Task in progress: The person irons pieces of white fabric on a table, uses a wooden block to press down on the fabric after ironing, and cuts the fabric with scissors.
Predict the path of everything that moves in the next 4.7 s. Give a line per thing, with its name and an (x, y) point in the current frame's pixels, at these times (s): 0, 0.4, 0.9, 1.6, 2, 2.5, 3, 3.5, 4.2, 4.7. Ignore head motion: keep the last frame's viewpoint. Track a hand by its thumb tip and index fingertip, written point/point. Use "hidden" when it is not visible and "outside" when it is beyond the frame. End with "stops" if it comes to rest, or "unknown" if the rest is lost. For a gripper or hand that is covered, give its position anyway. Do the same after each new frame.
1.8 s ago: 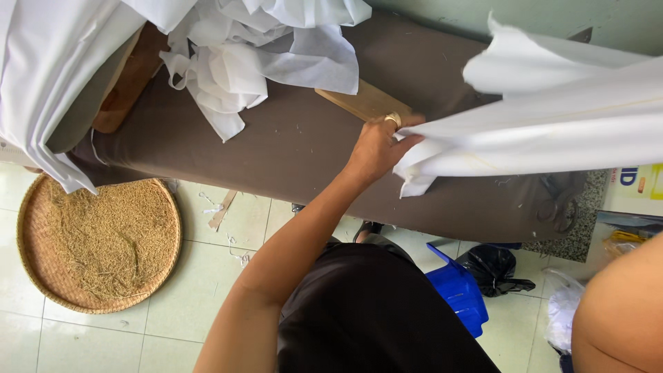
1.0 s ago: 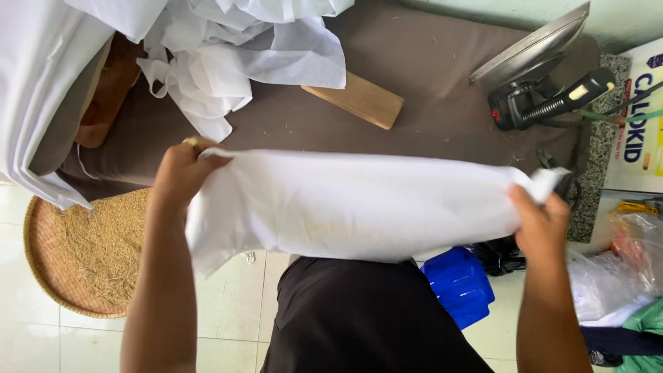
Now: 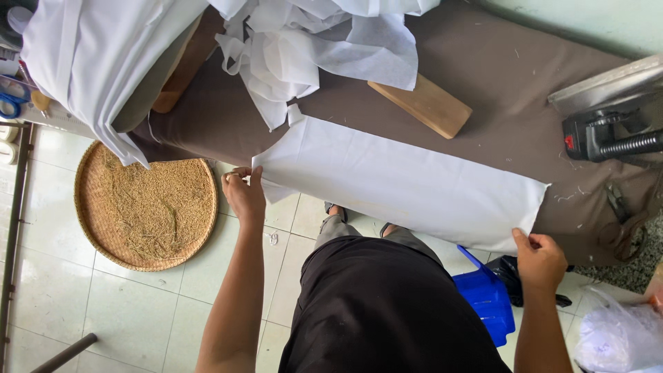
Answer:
steam iron with black handle: (609, 119) (609, 119) (609, 119) (609, 119) (609, 119) (609, 119) (568, 198) (450, 194) (323, 139) (316, 138)
crumpled white fabric scrap: (275, 70) (279, 55) (240, 56) stops
left hand: (259, 167)/(252, 170) (320, 114)/(311, 91) (328, 168)/(324, 139) (353, 180)/(340, 149) (338, 169)/(319, 137) (364, 181)/(350, 146) (434, 210)/(427, 173) (353, 168)/(327, 141) (296, 157)/(267, 136) (296, 165)/(273, 146)
right hand: (516, 230)/(529, 236) (446, 214)/(481, 192) (443, 211)/(478, 188) (416, 214)/(447, 184) (436, 212)/(469, 180) (589, 168)/(643, 162) (602, 160)/(582, 184) (425, 193)/(450, 187) (281, 124)/(317, 120) (273, 125)/(305, 115)

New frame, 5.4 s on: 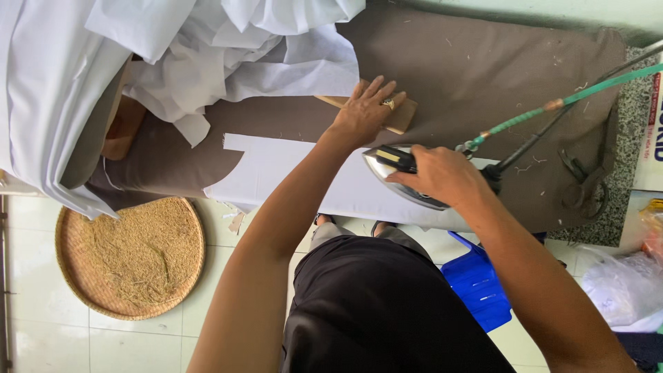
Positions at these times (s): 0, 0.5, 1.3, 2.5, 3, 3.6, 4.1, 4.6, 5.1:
steam iron with black handle: (420, 176) (465, 174) (370, 194) (404, 182) (471, 173) (493, 152) (487, 173) (450, 202) (495, 167)
wooden block: (373, 110) (350, 171) (249, 125) (250, 118) (347, 165) (395, 169) (357, 158) (327, 151) (361, 162)
left hand: (380, 125)/(402, 94) (377, 192)/(395, 165) (256, 195)/(237, 178) (269, 141)/(277, 107) (356, 185)/(373, 167) (405, 190)/(422, 168) (370, 177)/(381, 152) (344, 168)/(346, 141) (370, 183)/(384, 159)
right hand: (390, 178)/(419, 165) (442, 176)/(480, 172) (337, 211)/(365, 204) (379, 186)/(407, 181) (449, 171)/(475, 168) (473, 147)/(496, 143) (458, 170)/(483, 167) (411, 208)/(441, 207) (475, 162)/(505, 158)

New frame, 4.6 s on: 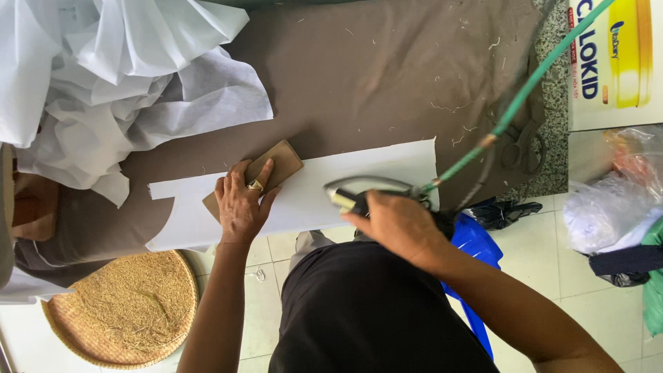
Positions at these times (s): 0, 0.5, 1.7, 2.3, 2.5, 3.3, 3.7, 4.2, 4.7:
steam iron with black handle: (381, 204) (420, 155) (174, 195) (329, 179) (383, 166) (365, 210) (237, 228) (228, 227) (386, 188)
wooden block: (253, 180) (289, 183) (138, 251) (215, 202) (260, 193) (275, 143) (275, 143) (275, 143) (281, 139)
left hand: (278, 189)/(272, 163) (309, 197)/(313, 172) (168, 249)/(135, 249) (246, 210)/(237, 181) (284, 205)/(285, 176) (220, 235)/(183, 233) (174, 245)/(147, 238) (166, 245)/(135, 236) (294, 160)/(293, 124)
right hand: (346, 220)/(377, 210) (400, 155)/(430, 143) (133, 212)/(155, 193) (302, 183)/(325, 173) (364, 160)/(389, 154) (345, 242)/(362, 221) (196, 260)/(223, 242) (188, 257)/(213, 238) (362, 198)/(394, 187)

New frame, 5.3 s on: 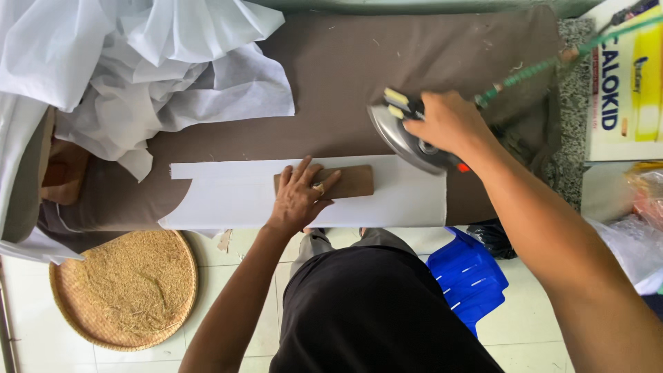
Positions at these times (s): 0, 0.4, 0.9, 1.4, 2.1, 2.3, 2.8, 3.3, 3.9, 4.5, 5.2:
steam iron with black handle: (420, 133) (428, 78) (439, 98) (439, 98) (439, 98) (439, 98) (439, 98) (439, 98) (440, 103) (451, 67) (452, 62)
wooden block: (324, 184) (429, 165) (287, 163) (242, 160) (242, 160) (242, 160) (242, 160) (242, 160) (314, 156) (335, 91) (335, 91)
large dark metal scissors: (534, 168) (542, 165) (552, 160) (565, 192) (501, 217) (501, 218) (552, 240) (549, 144) hidden hidden (535, 162)
long sheer white fabric: (223, 85) (223, 85) (223, 85) (223, 85) (223, 85) (223, 85) (223, 85) (223, 85) (223, 85) (223, 85) (237, 109)
left hand: (332, 203)/(342, 176) (429, 186)/(444, 155) (292, 183)/(289, 150) (350, 184)/(347, 163) (427, 224)/(422, 189) (428, 224)/(422, 188) (467, 197)/(461, 162) (328, 183)/(326, 165) (311, 175)/(308, 143) (280, 136)/(283, 125) (218, 148)/(219, 143)
right hand: (405, 128)/(426, 120) (439, 84)/(452, 82) (525, 157)/(545, 149) (550, 178)/(548, 201) (500, 238)/(501, 243) (499, 241)/(500, 246) (539, 227)/(531, 238) (530, 170)/(552, 151) (458, 113)/(477, 94) (462, 97)/(481, 90) (300, 123)/(311, 93)

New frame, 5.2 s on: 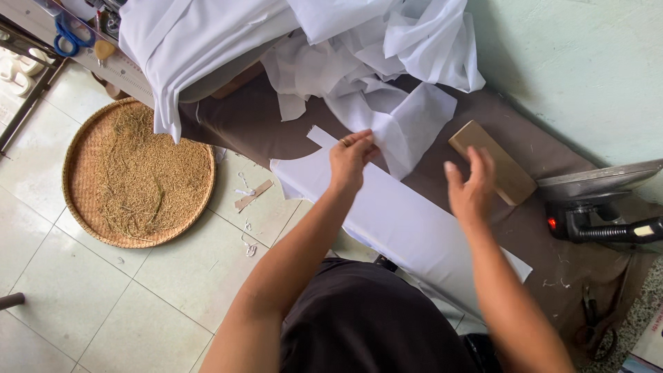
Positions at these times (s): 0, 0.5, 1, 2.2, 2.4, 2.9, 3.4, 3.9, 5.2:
long sheer white fabric: (394, 119) (419, 165) (411, 152) (312, 140) (307, 134) (313, 143) (288, 157) (288, 141) (296, 144)
left hand: (373, 140)/(372, 135) (388, 217)/(390, 211) (403, 107)/(433, 104) (124, 9)/(115, 10) (185, 53)/(161, 1) (319, 121)/(335, 98) (286, 125)/(282, 126) (317, 148)/(317, 128) (287, 107)/(293, 101)
right hand: (454, 166)/(475, 150) (471, 219)/(475, 216) (535, 296)/(542, 273) (527, 290)/(521, 311) (513, 295)/(504, 313) (520, 321)/(519, 316) (529, 308)/(532, 310) (518, 285)/(517, 289) (498, 284)/(506, 292)

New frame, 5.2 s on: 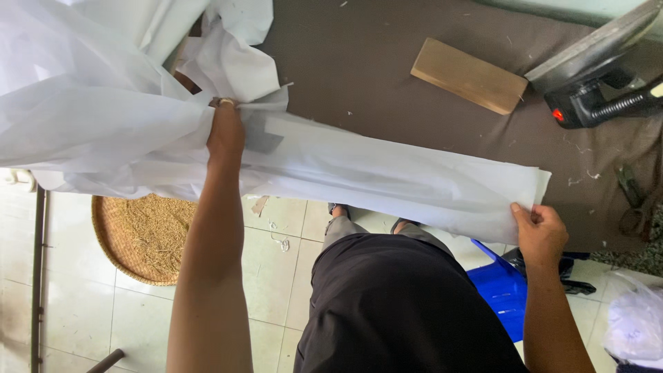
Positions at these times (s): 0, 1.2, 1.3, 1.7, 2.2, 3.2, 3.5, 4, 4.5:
long sheer white fabric: (259, 145) (249, 172) (250, 170) (271, 159) (284, 155) (275, 188) (286, 114) (321, 110) (323, 105)
left hand: (231, 114)/(235, 104) (252, 234)/(255, 241) (257, 224)/(247, 230) (262, 161)/(246, 130) (255, 117)/(231, 104) (140, 200)/(129, 204) outside (270, 38)/outside (294, 111)/(308, 114)
right hand: (515, 206)/(528, 209) (491, 226)/(500, 240) (493, 224)/(502, 239) (501, 209)/(519, 233) (510, 198)/(526, 217) (540, 204)/(547, 207) (510, 217)/(508, 229) (490, 224)/(503, 245) (499, 217)/(501, 225)

